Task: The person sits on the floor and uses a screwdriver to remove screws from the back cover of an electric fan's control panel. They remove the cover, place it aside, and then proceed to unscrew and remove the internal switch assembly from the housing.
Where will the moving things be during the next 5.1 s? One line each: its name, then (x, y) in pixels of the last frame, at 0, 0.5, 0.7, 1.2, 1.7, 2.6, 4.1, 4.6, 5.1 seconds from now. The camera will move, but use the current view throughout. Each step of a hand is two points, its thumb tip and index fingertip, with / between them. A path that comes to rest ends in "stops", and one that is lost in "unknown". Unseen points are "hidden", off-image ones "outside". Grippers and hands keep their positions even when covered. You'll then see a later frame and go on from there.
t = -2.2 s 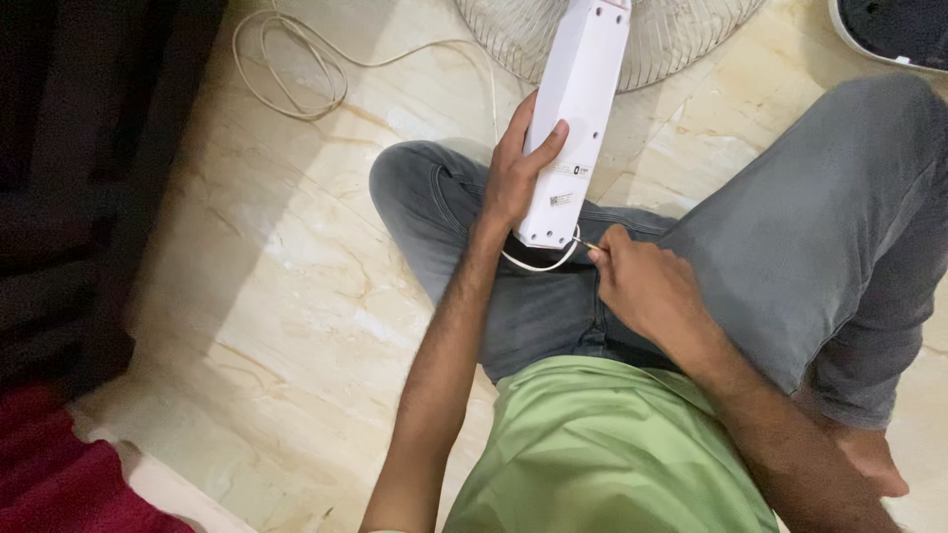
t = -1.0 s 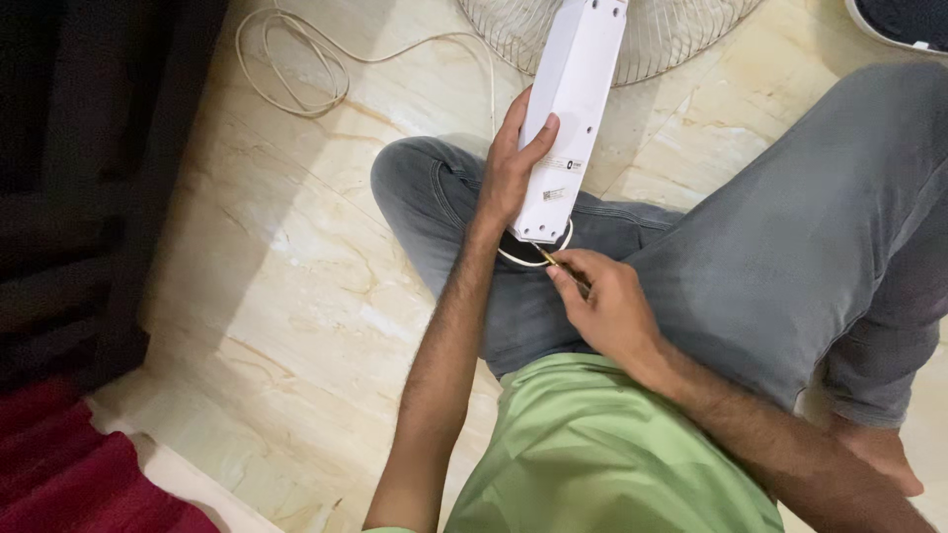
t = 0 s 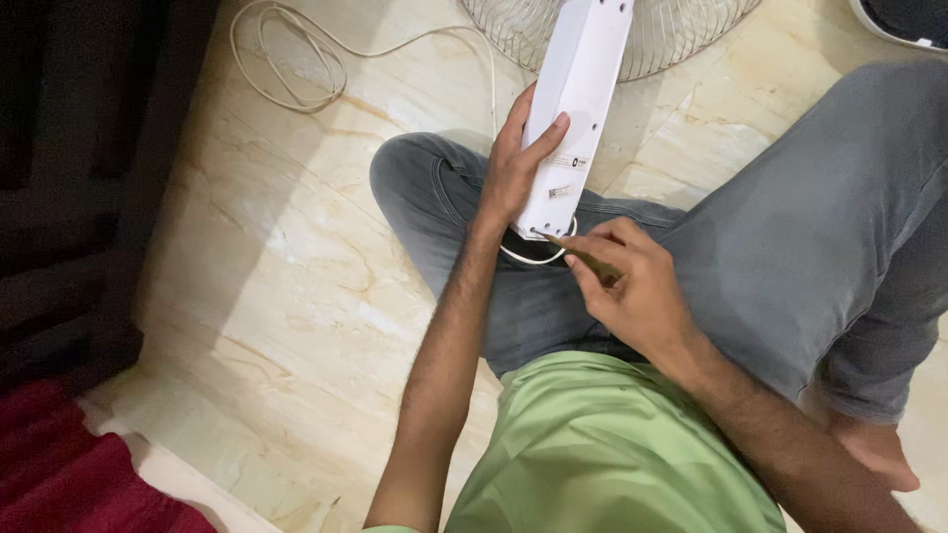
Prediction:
yellow-green screwdriver: (582, 255) (576, 235) (569, 237) (564, 237) (564, 236) (625, 231) (603, 228) (665, 146) (674, 144)
left hand: (563, 119)/(548, 79) (563, 119)/(551, 79) (563, 121)/(547, 79) (562, 121)/(549, 83) (562, 120)/(551, 81) (561, 118)/(550, 82) (561, 120)/(549, 83) (577, 161)/(551, 84) (576, 163)/(548, 86)
right hand: (572, 261)/(561, 235) (561, 244)/(566, 209) (563, 251)/(580, 199) (587, 246)/(584, 226) (563, 269)/(574, 244) (648, 233)/(649, 213) (612, 249)/(618, 214) (698, 159)/(702, 138) (694, 154)/(699, 132)

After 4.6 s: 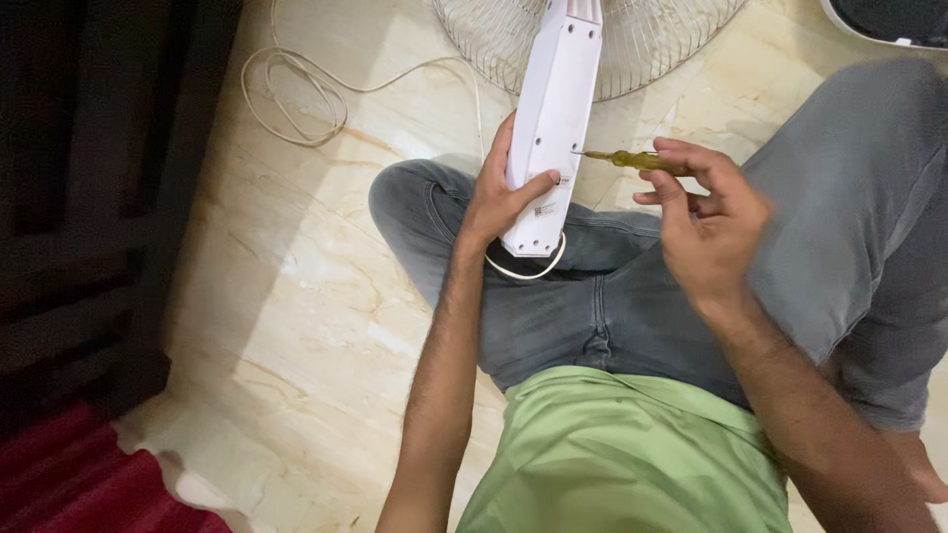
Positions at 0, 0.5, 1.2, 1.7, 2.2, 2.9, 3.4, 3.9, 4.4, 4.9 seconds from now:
yellow-green screwdriver: (630, 158) (637, 156) (629, 137) (627, 142) (628, 130) (612, 135) (596, 133) (582, 152) (563, 170) (586, 125)
white electric fan: (557, 110) (558, 107) (556, 107) (559, 104) (559, 97) (560, 91) (559, 90) (560, 87) (559, 87) (567, 74)
right hand: (662, 169)/(663, 149) (658, 165)/(659, 144) (657, 150)/(661, 120) (635, 141)/(646, 122) (655, 133)/(659, 105) (634, 138)/(643, 110) (616, 135)/(620, 111) (599, 163)/(604, 144) (579, 203)/(575, 187) (601, 120)/(606, 88)

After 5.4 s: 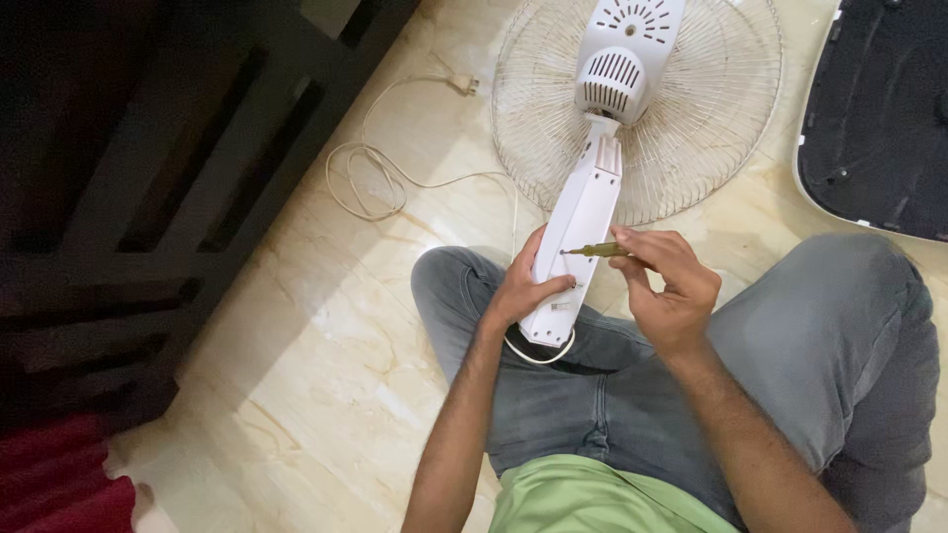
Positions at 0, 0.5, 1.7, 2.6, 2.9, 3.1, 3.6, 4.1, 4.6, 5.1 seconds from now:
yellow-green screwdriver: (600, 250) (595, 250) (598, 252) (635, 281) (639, 283) (664, 225) (649, 158) (650, 173) (627, 217) (600, 169)
left hand: (574, 283)/(557, 224) (573, 283)/(556, 223) (574, 283)/(556, 222) (568, 275)/(554, 224) (566, 269)/(553, 223) (568, 271)/(555, 224) (568, 269)/(557, 221) (566, 263)/(558, 220) stops
right hand: (614, 255)/(619, 234) (608, 265)/(616, 250) (608, 257)/(623, 240) (649, 285)/(664, 265) (645, 284)/(643, 270) (688, 221)/(687, 212) (666, 158)/(656, 145) (639, 171)/(642, 161) (618, 217)/(616, 210) (575, 189)/(592, 182)

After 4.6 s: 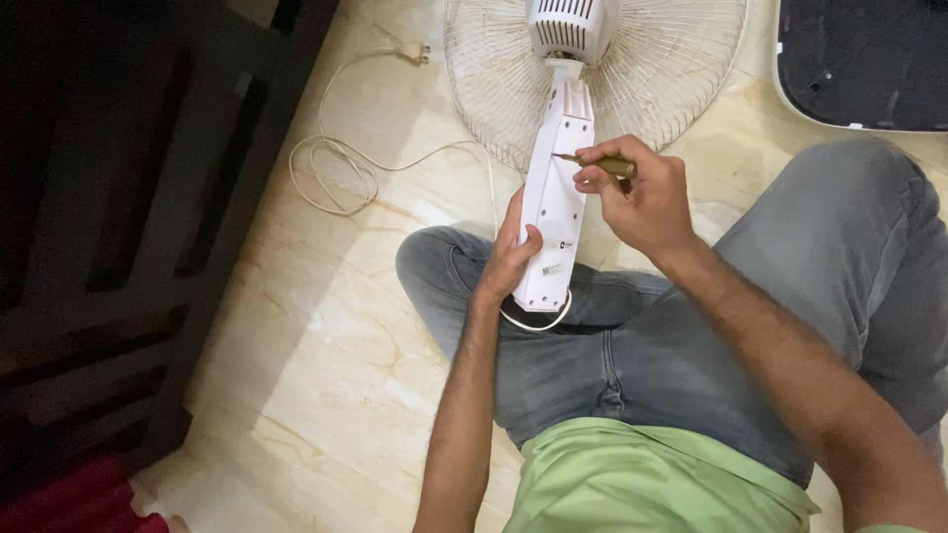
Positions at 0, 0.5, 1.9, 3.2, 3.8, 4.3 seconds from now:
yellow-green screwdriver: (600, 164) (562, 118) (568, 343) (530, 368) (512, 359) (513, 359)
left hand: (535, 224)/(534, 181) (539, 228)/(533, 184) (546, 234)/(535, 188) (546, 234)/(537, 188) (542, 227)/(536, 184) (527, 322)/(515, 230)
right hand: (590, 167)/(586, 159) (539, 144)/(557, 133) (564, 359)/(558, 339) (547, 388)/(524, 367) (515, 377)/(505, 360) (525, 378)/(507, 361)

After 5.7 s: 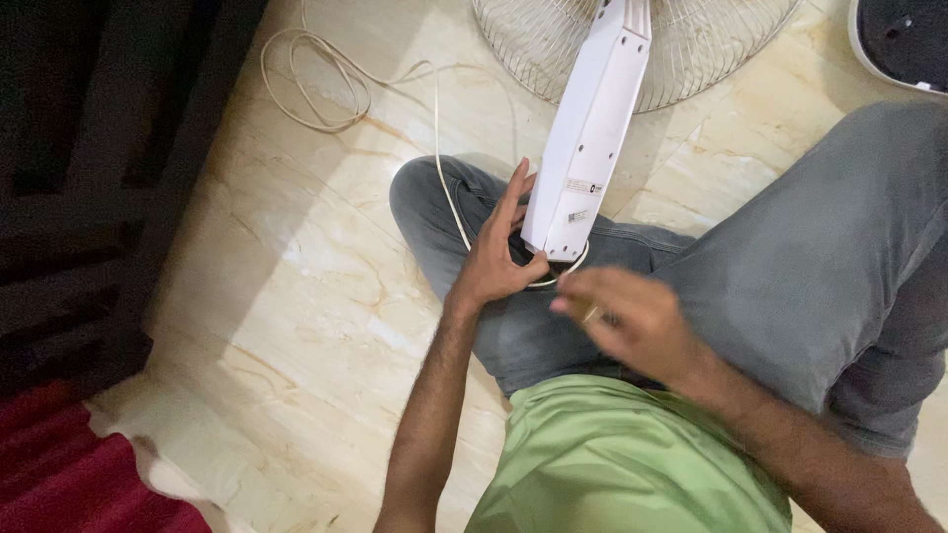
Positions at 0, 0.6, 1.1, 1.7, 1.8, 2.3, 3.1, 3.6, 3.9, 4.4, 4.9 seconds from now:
yellow-green screwdriver: (584, 303) (587, 231) (525, 294) (506, 283) (492, 278) (567, 222) (563, 264) (593, 259) (532, 224) (482, 219) (513, 200)
left hand: (546, 257)/(522, 159) (542, 259)/(523, 163) (559, 275)/(523, 168) (544, 283)/(527, 171) (550, 287)/(527, 170) (554, 265)/(522, 164) (553, 266)/(536, 175) (556, 267)/(538, 180) (556, 268)/(531, 173) (551, 263)/(541, 233) (552, 265)/(489, 167)
right hand: (565, 311)/(567, 289) (570, 245)/(571, 224) (540, 309)/(523, 281) (527, 290)/(507, 262) (515, 286)/(501, 257) (561, 236)/(555, 217) (549, 270)/(566, 253) (577, 269)/(587, 247) (527, 246)/(530, 216) (496, 247)/(508, 224) (501, 212)/(528, 194)

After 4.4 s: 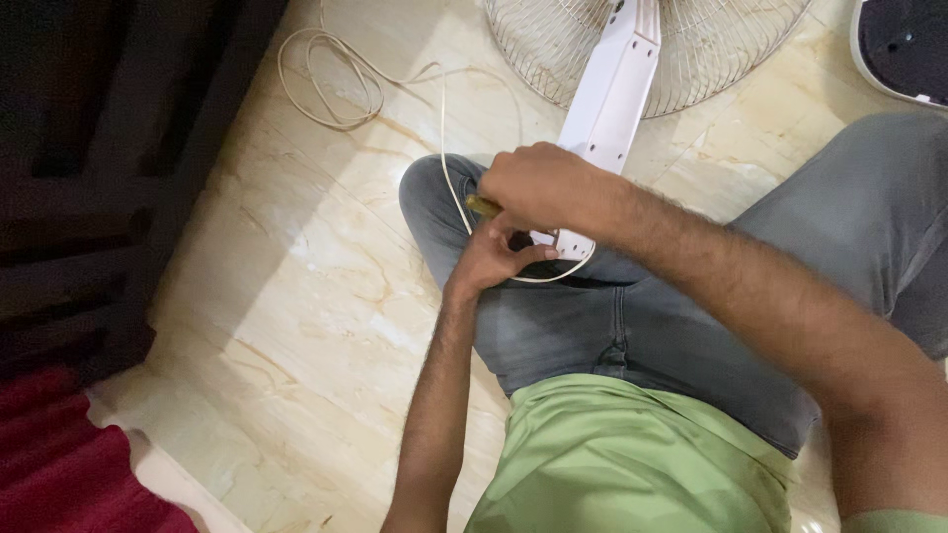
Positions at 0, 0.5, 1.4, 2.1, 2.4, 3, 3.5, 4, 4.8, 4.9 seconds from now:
yellow-green screwdriver: (489, 207) (519, 192) (614, 208) (558, 236) (500, 225) (529, 158) (554, 157) (558, 154) (638, 191) (631, 208)
left hand: (553, 256)/(544, 227) (554, 255)/(496, 160) (559, 257)/(508, 153) (561, 256)/(511, 152) (553, 256)/(544, 179) (559, 256)/(530, 176) (560, 276)/(556, 237) (565, 272)/(561, 244) (560, 265)/(560, 241) (556, 263)/(561, 240)
right hand: (501, 235)/(514, 213) (507, 202)/(534, 187) (602, 213)/(609, 191) (561, 245)/(562, 223) (533, 249)/(515, 210) (519, 173)/(538, 165) (541, 167)/(559, 162) (546, 163)/(562, 154) (630, 196)/(633, 177) (625, 211)/(627, 192)

